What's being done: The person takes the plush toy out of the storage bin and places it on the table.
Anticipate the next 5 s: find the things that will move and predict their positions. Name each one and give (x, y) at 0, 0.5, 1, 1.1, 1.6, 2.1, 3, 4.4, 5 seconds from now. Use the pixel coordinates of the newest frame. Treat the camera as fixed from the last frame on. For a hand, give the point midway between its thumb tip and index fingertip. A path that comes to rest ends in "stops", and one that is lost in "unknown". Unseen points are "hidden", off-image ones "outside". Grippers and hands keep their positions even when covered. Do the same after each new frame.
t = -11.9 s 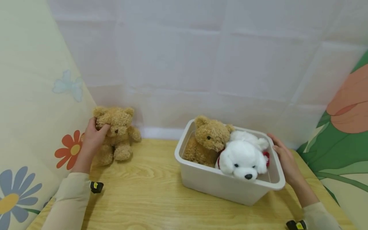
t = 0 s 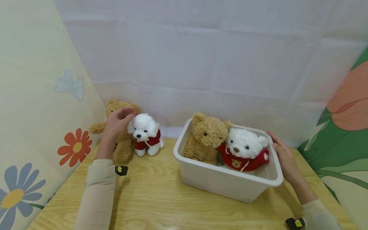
tan teddy bear: (204, 138) (204, 138) (204, 138) (204, 138) (204, 138) (204, 138) (204, 139) (204, 134) (202, 131)
left hand: (128, 111) (143, 106) (173, 116) (176, 117) (184, 119) (190, 115) (192, 123) (189, 110) (181, 102)

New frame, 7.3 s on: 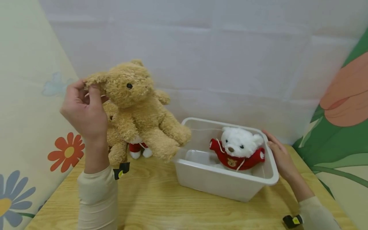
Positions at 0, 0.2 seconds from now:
right hand: (259, 135) (268, 138)

